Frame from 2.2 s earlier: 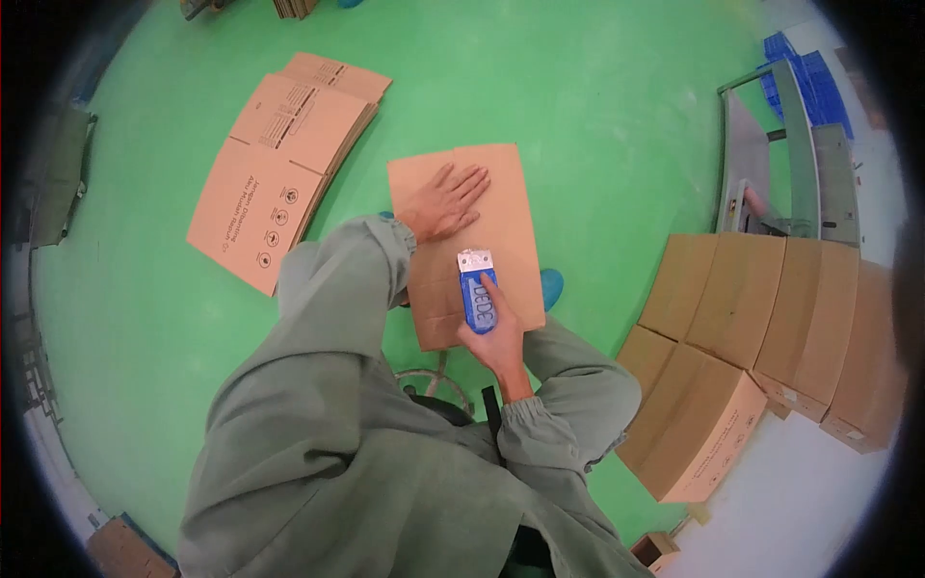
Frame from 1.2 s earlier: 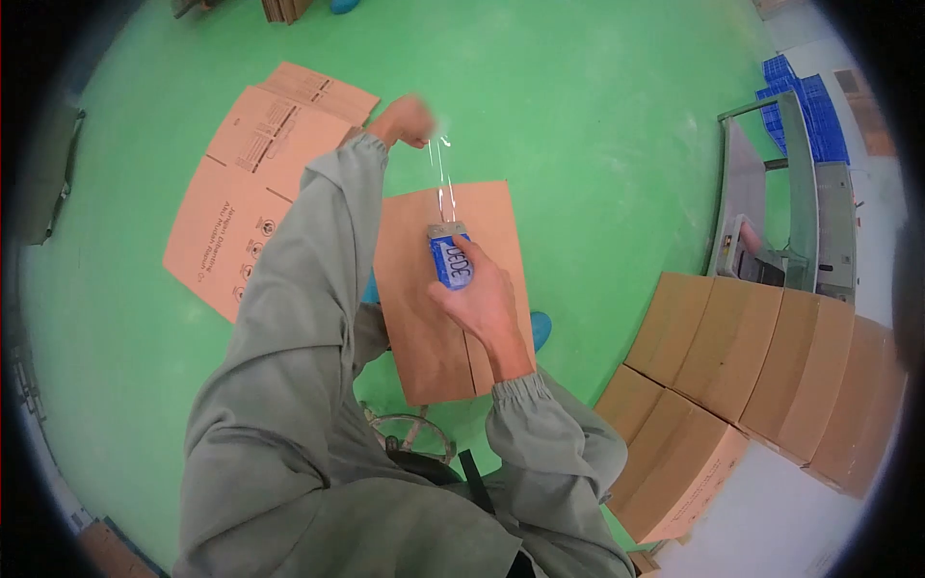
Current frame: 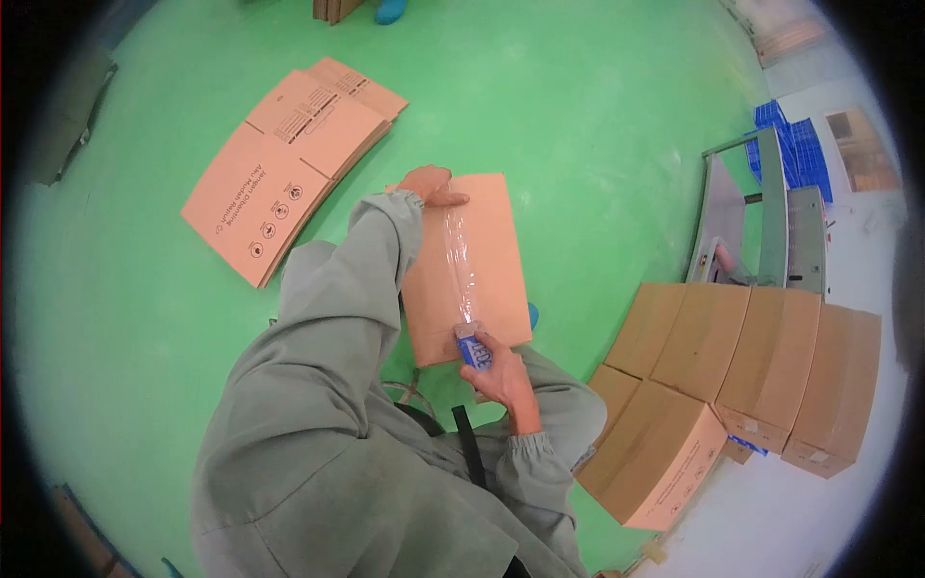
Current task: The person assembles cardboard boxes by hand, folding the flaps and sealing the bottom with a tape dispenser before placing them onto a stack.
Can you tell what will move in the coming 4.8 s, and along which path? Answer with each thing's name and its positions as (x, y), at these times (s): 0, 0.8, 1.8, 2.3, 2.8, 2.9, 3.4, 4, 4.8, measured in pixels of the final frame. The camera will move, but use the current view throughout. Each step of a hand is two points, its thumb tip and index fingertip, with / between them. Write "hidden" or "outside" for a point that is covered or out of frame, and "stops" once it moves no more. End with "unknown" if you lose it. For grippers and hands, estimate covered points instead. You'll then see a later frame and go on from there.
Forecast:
blue tape dispenser: (473, 347) (475, 348) (470, 331) (498, 338) (483, 349) (500, 354) (578, 460) (642, 546) hidden
brown cardboard box: (462, 269) (458, 266) (465, 207) (461, 215) (481, 229) (508, 221) (749, 477) (728, 459) (728, 459)
left hand: (471, 195)/(445, 180) (468, 229)/(470, 197) (441, 300)/(474, 243) (485, 284)/(482, 236) (494, 145)/(463, 128) (520, 137)/(492, 115) (741, 516)/(808, 491) (646, 513)/(698, 471) (266, 302)/(254, 305)
right hand: (466, 371)/(481, 334) (467, 365)/(480, 328) (459, 354)/(472, 320) (459, 329)/(468, 317) (474, 324)/(485, 314) (498, 327)/(511, 320) (642, 557)/(651, 562) (626, 539)/(657, 548) (511, 482)/(516, 482)

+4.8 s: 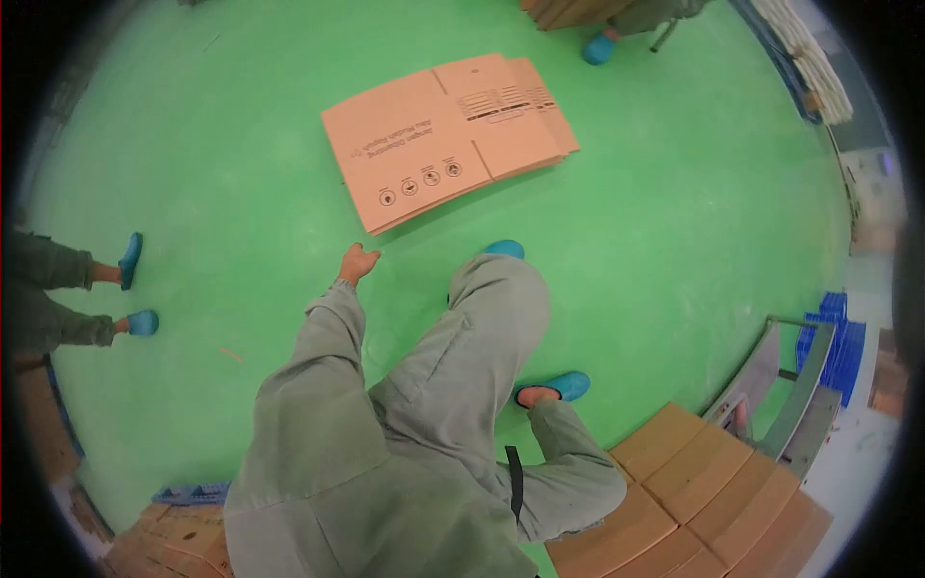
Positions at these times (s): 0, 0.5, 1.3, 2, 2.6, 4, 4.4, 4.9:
blue tape dispenser: hidden hidden (660, 461) (539, 430) (591, 430) (653, 394) (650, 394) (609, 374)
brown cardboard box: (434, 140) (434, 139) (602, 271) (613, 347) (572, 356) (588, 354) (576, 345) (577, 355)
left hand: (378, 251)/(360, 245) (371, 211)/(365, 219) (525, 394)/(524, 374) (635, 378)/(610, 369) (585, 335)/(581, 320) (634, 346)/(660, 285) (557, 388)/(598, 343) (565, 338)/(585, 308)
right hand: (505, 509)/(505, 510) (526, 508)/(525, 509) (671, 477)/(682, 459) (562, 423)/(564, 408) (568, 427)/(590, 419) (626, 396)/(640, 388) (622, 393)/(633, 387) (582, 379)/(595, 367)

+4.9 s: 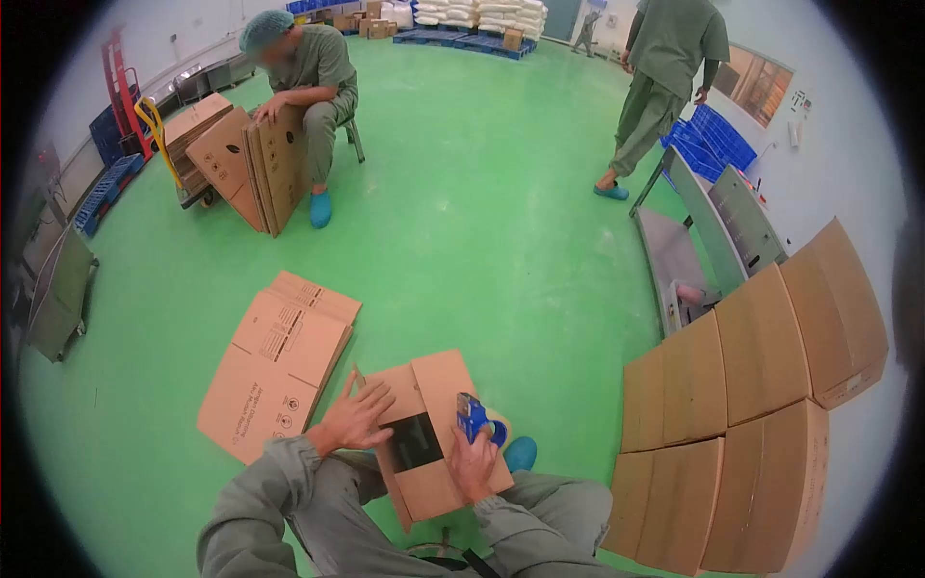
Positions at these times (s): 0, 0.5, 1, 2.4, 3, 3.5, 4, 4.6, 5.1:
blue tape dispenser: (477, 420) (483, 435) (454, 478) (419, 396) (458, 494) (465, 501) (464, 489) (502, 472) hidden
brown cardboard box: (429, 433) (434, 432) (436, 429) (438, 429) (434, 434) (437, 439) (429, 387) (430, 395) (454, 402)
left hand: (392, 434)/(390, 400) (449, 412)/(453, 383) (449, 428)/(447, 424) (432, 348)/(416, 370) (437, 372)/(428, 354) (441, 520)/(453, 462) (425, 461)/(441, 404) (455, 431)/(451, 385) (430, 355)/(398, 337)
right hand: (461, 444)/(457, 427) (471, 454)/(499, 419) (445, 497)/(466, 460) (414, 408)/(427, 385) (451, 503)/(460, 478) (459, 514)/(467, 485) (458, 500)/(472, 471) (454, 476)/(466, 473) (474, 476)/(481, 471)

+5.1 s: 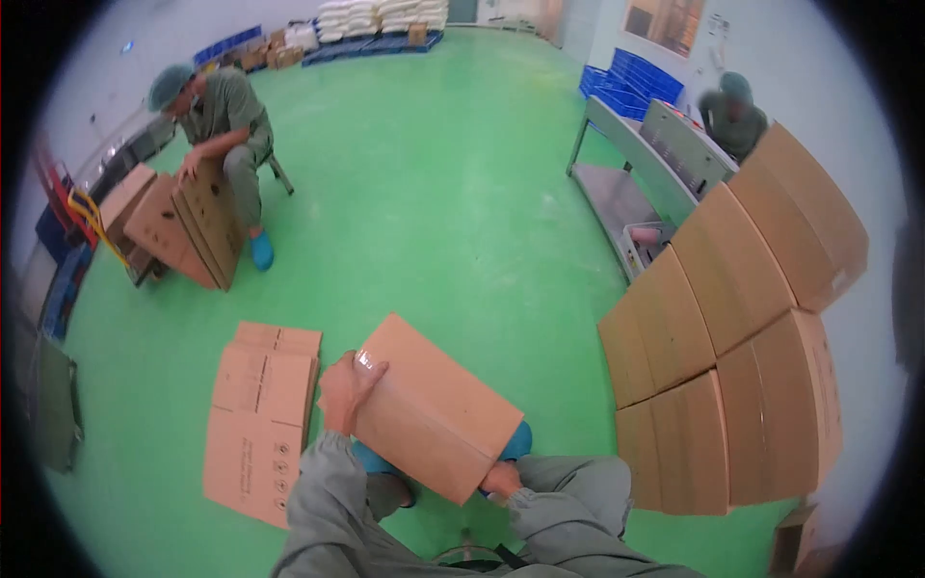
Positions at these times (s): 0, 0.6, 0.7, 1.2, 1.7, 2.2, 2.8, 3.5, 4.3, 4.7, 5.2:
blue tape dispenser: hidden hidden hidden (818, 522) (709, 565) (610, 467) (467, 515) outside (520, 550) (577, 535) (576, 475)
brown cardboard box: (426, 407) (844, 251) (879, 308) (872, 401) stops
brown cardboard box: (260, 426) (260, 426) (260, 426) (260, 426) (260, 426) (251, 439) (261, 429) (247, 517) (498, 482) (530, 479) (492, 517)
left hand: (384, 368)/(351, 359) (801, 332)/(800, 149) (868, 338)/(858, 206) (797, 426)/(827, 381) (419, 452)/(425, 423) (294, 528)/(299, 529) (293, 516)/(291, 524) (362, 577)/(370, 569) (496, 475)/(481, 474) (518, 462)/(508, 452) outside
right hand: (472, 473)/(478, 467) (811, 452)/(832, 440) (842, 476)/(858, 468) (828, 515)/(851, 491) (730, 565)/(731, 555) (627, 481)/(620, 450) (461, 538)/(475, 497) outside/(500, 571) (495, 561)/(508, 535) (553, 549)/(568, 522) (552, 501)/(559, 477)

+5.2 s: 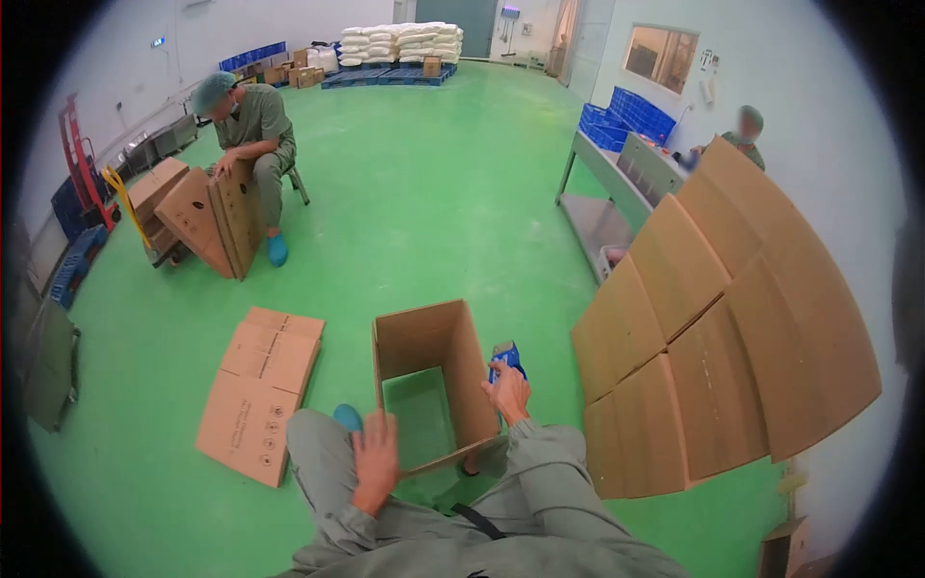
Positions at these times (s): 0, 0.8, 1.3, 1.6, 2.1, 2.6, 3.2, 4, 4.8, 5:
blue tape dispenser: (506, 366) (464, 346) (453, 344) (427, 371) (411, 389) (392, 408) (401, 413) (401, 409) (377, 372) (365, 355)
brown cardboard box: (434, 387) (391, 385) (382, 386) (378, 399) (384, 388) stops
left hand: (402, 447)/(394, 425) (423, 418)/(408, 421) (405, 393)/(376, 349) (413, 425)/(394, 383) (354, 367)/(353, 337) (379, 361)/(379, 341) (395, 394)/(401, 401) (382, 370)/(389, 392) (343, 302)/(342, 310) (336, 295)/(333, 301)
right hand: (483, 385)/(492, 366) (447, 375)/(447, 355) (440, 370)/(442, 349) (417, 396)/(417, 379) (399, 413)/(395, 389) (392, 427)/(402, 390) (399, 437)/(406, 396) (399, 434)/(403, 399) (375, 391)/(381, 363) (362, 366)/(371, 350)

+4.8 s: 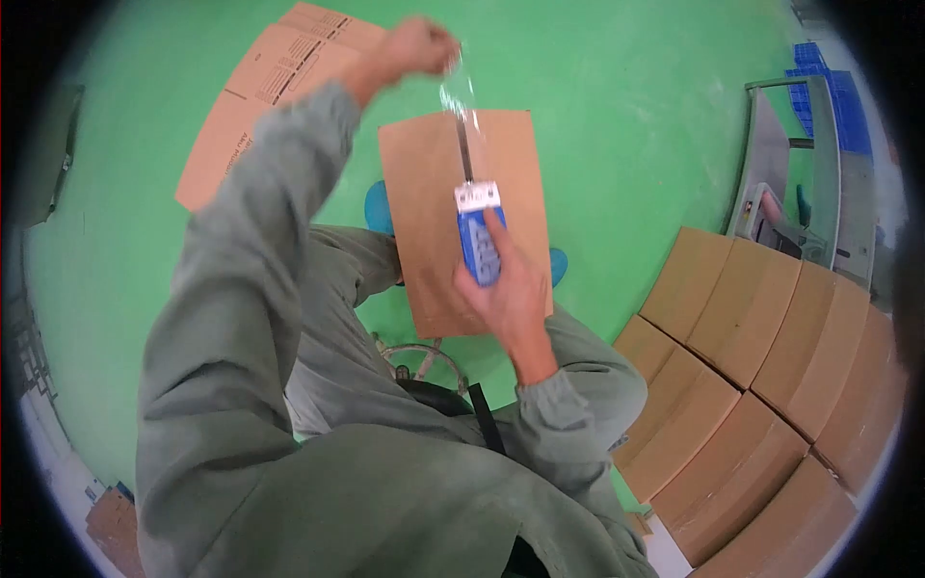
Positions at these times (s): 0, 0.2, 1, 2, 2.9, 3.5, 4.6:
blue tape dispenser: (481, 231) (470, 179) (465, 182) (497, 348) (497, 255) hidden hidden
brown cardboard box: (465, 223) (465, 223) (469, 220) (474, 231) (478, 147) (474, 187) (581, 541)
left hand: (465, 59)/(453, 69) (451, 35)/(440, 41) (496, 110)/(464, 135) (459, 344)/(495, 290) (488, 258)/(515, 203) (451, 107)/(425, 83) outside/(638, 566)
right hand: (464, 268)/(495, 216) (458, 205)/(483, 169) (452, 205)/(477, 171) (491, 380)/(510, 326) (486, 275)/(495, 270) (477, 283)/(495, 274) (512, 564)/(517, 556)

